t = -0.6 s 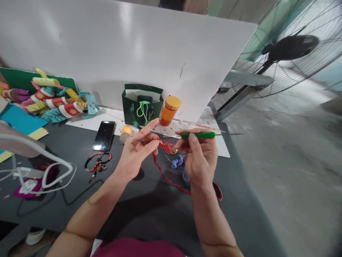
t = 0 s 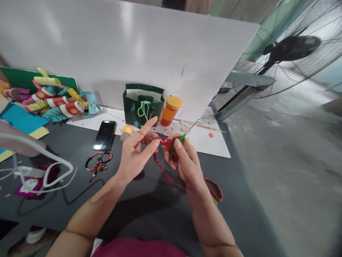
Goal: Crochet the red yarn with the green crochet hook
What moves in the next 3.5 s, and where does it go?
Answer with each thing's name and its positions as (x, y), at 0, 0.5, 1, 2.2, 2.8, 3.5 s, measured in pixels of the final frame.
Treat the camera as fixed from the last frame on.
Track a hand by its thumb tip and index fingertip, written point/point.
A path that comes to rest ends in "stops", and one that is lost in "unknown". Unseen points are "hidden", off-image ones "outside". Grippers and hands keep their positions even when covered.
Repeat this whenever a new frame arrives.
left hand: (161, 139)/(157, 118) (160, 139)/(157, 118) (158, 137)/(159, 120) (111, 111)/(108, 103) (151, 131)/(154, 118) (165, 141)/(164, 144)
right hand: (173, 137)/(168, 142) (161, 143)/(164, 149) (164, 142)/(165, 147) (164, 145)/(167, 151) (165, 144)/(167, 149) (164, 143)/(165, 148)

